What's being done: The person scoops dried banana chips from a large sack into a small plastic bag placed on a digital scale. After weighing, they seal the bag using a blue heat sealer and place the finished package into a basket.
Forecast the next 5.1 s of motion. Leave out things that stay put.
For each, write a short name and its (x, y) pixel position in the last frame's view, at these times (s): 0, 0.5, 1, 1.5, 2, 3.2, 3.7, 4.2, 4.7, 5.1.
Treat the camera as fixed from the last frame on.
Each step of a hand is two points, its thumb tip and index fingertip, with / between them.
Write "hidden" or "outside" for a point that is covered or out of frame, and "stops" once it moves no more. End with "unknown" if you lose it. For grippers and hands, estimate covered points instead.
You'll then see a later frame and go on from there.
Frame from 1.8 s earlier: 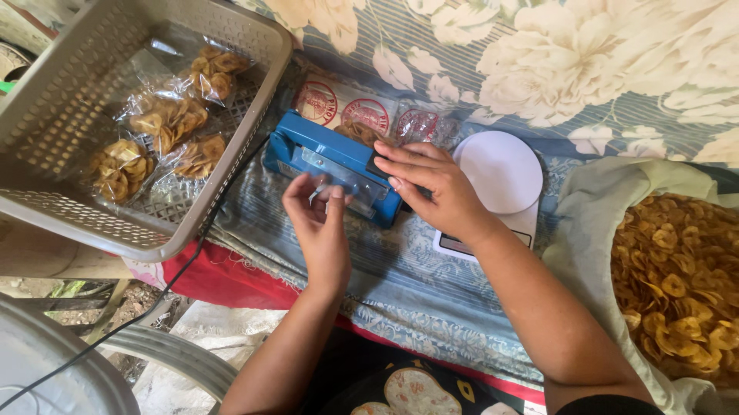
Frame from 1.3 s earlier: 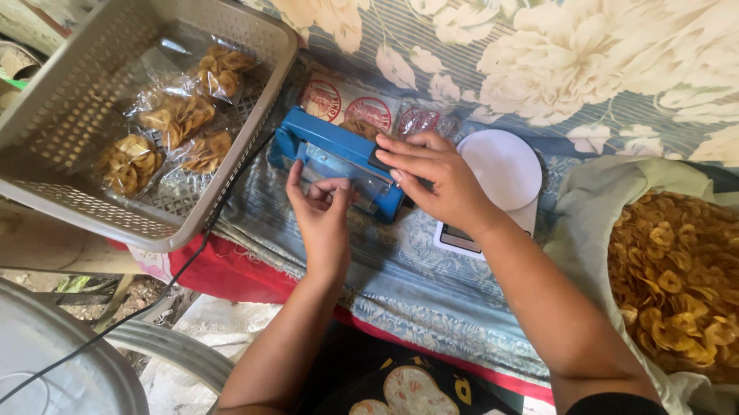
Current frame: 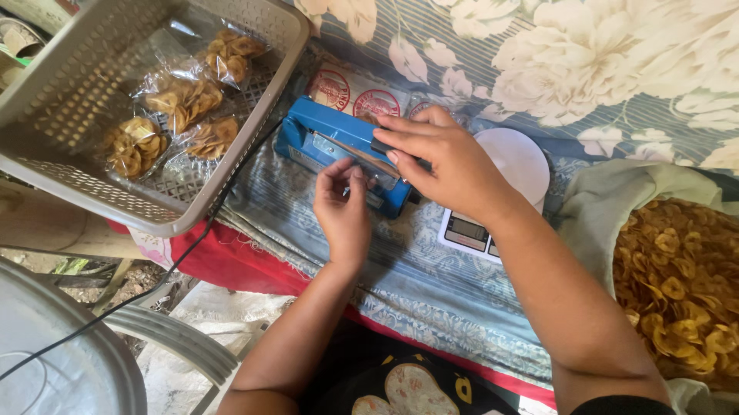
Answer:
small clear bag of banana chips: (358, 156) (366, 127) (371, 127) (370, 125) (370, 126) (399, 154) (555, 149) (547, 153) stops
left hand: (359, 172)/(352, 163) (356, 172)/(349, 163) (336, 171)/(325, 163) (346, 169)/(345, 170) (346, 168)/(348, 173) (395, 162)/(404, 167) (579, 98)/(561, 68) (549, 137)/(562, 113) stops
right hand: (396, 163)/(376, 136) (398, 174)/(378, 146) (398, 175)/(382, 147) (398, 176)/(383, 148) (397, 177)/(383, 149) (446, 166)/(449, 95) (562, 155)/(559, 130) (555, 146)/(549, 127) (558, 146)/(552, 126) (565, 139)/(561, 129)

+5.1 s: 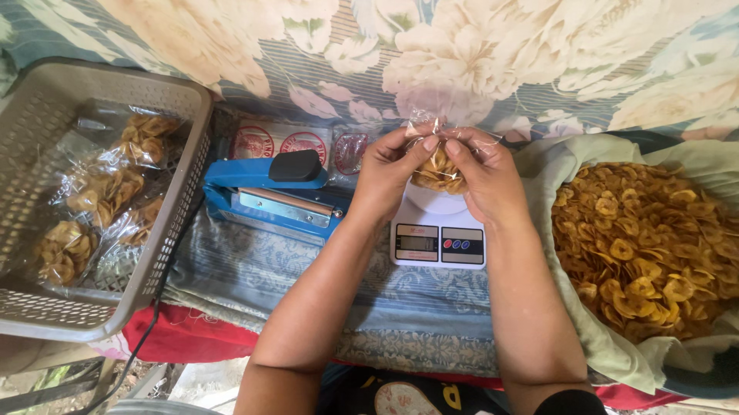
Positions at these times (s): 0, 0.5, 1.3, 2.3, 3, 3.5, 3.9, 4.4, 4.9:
blue heat sealer: (273, 188) (273, 188) (273, 188) (273, 188) (273, 188) (273, 188) (273, 188) (269, 202) (266, 205)
small clear bag of banana chips: (439, 164) (434, 169) (440, 159) (439, 161) (303, 195) (288, 201) (281, 201) (276, 175) (272, 176)
left hand: (431, 144)/(436, 125) (412, 131)/(425, 129) (428, 145)/(431, 134) (425, 158)/(412, 126) (288, 234)/(280, 216) (291, 236)/(256, 214) (288, 235)/(244, 214) stops
right hand: (452, 145)/(446, 137) (463, 140)/(444, 139) (448, 152)/(447, 132) (458, 134)/(446, 124) (322, 240)/(289, 216) (309, 225)/(287, 198) (290, 183)/(264, 151) (303, 220)/(283, 196) (303, 219)/(283, 198)

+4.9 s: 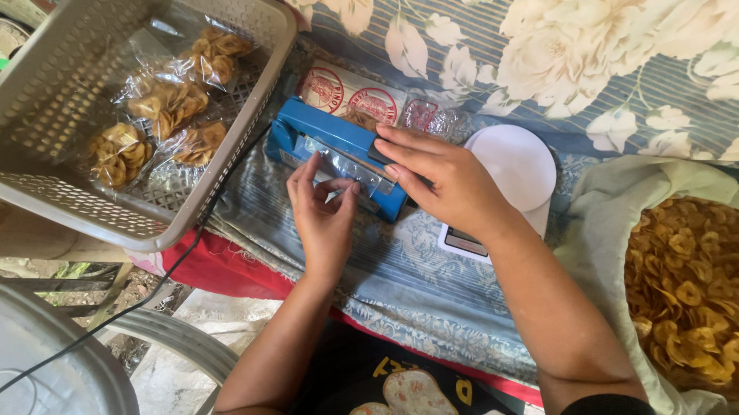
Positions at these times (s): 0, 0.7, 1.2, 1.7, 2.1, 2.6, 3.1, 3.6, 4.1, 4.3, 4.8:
blue heat sealer: (337, 152) (339, 154) (340, 154) (341, 155) (341, 153) (349, 142) stops
small clear bag of banana chips: (359, 122) (363, 125) (367, 123) (366, 125) (366, 122) (372, 151) (518, 196) (525, 169) (521, 168) (527, 170) (537, 166)
left hand: (356, 190)/(320, 154) (354, 189)/(321, 153) (356, 189)/(318, 154) (354, 188)/(330, 162) (355, 186)/(330, 158) (363, 177)/(336, 149) (563, 200)/(565, 153) (544, 149)/(556, 134) (532, 145)/(544, 135) (540, 143)/(551, 137) (539, 143)/(549, 134)

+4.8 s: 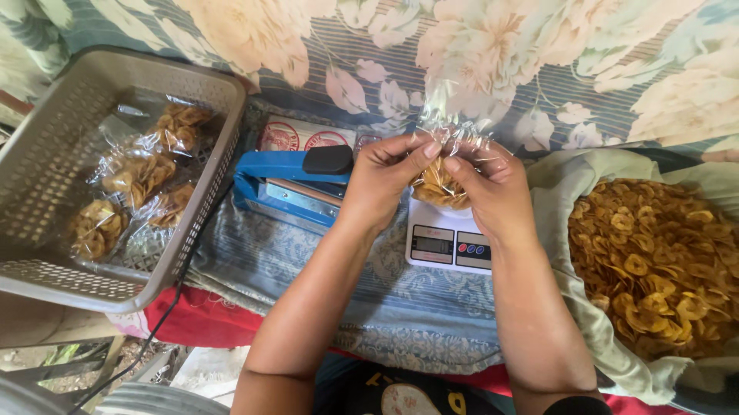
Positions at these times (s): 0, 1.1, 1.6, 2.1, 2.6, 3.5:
small clear bag of banana chips: (446, 171) (95, 171) (82, 185) stops
pack of plastic bags with red logos: (312, 137) (306, 139) (353, 134) (392, 97) (419, 86) (431, 98)
left hand: (432, 151)/(441, 143) outside (396, 186)/(403, 175) (343, 100)/(380, 76) (406, 97)/(404, 90) (381, 44)/(400, 63)
right hand: (450, 163)/(450, 146) (375, 165)/(358, 157) (388, 132)/(383, 109) (446, 153)/(442, 137) (436, 141)/(434, 124) (465, 136)/(458, 133)

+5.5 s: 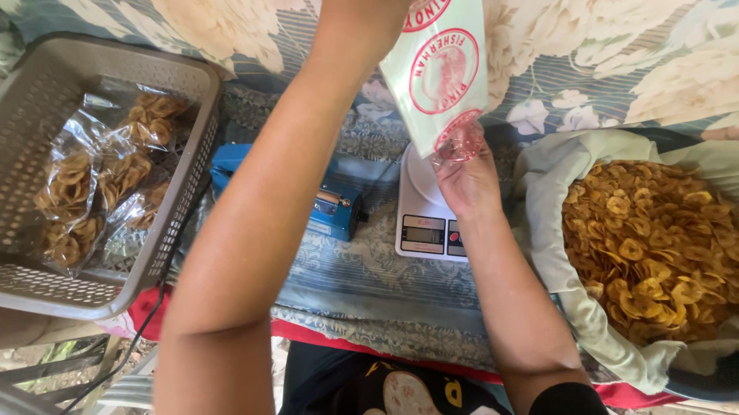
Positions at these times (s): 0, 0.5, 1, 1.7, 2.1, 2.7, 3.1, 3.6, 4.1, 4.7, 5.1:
pack of plastic bags with red logos: (439, 69) (425, 65) (349, 92) (321, 129) (318, 106) stops
clear plastic bag: hidden hidden hidden hidden hidden hidden (469, 96) (499, 100) (438, 26) (529, 91) (547, 143)
clear plastic bag: hidden hidden hidden hidden hidden hidden hidden (585, 85) (424, 110) hidden hidden
right hand: (463, 133)/(464, 123) (447, 135)/(457, 118) (407, 136)/(408, 133) (361, 152)/(364, 148) (357, 162)/(345, 153) (397, 158)/(395, 149) (502, 95)/(504, 92) (604, 82)/(590, 79) (436, 133)/(436, 111) (510, 123)/(546, 83) (560, 143)/(575, 118)

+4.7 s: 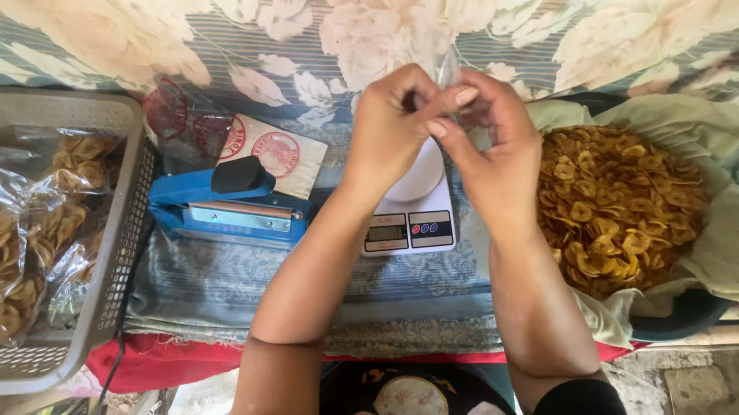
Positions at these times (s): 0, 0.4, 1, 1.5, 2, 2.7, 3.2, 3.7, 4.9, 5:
clear plastic bag: (450, 86) (480, 133) (517, 114) (503, 131) (488, 124) (505, 140) (497, 135) (504, 141) (480, 123) (486, 128)
pinch of banana chips: hidden hidden hidden hidden (578, 187) (525, 149) hidden hidden hidden hidden
pinch of banana chips: hidden hidden hidden hidden hidden hidden hidden hidden (578, 212) (580, 197)
left hand: (463, 95)/(434, 114) (488, 119)/(456, 136) (530, 146)/(529, 121) (480, 145)/(497, 126) (470, 143)/(488, 95) (487, 160)/(502, 118) (480, 157)/(491, 114) (486, 161)/(499, 123) (466, 132)/(478, 93) (471, 141)/(482, 102)
right hand: (438, 121)/(465, 77) (492, 131)/(502, 104) (535, 136)/(530, 110) (519, 135)/(512, 107) (572, 190)/(569, 179) (532, 151)/(534, 130) (561, 170)/(563, 158) (595, 190)/(587, 178) (584, 211)/(579, 210) (584, 194)/(581, 194)

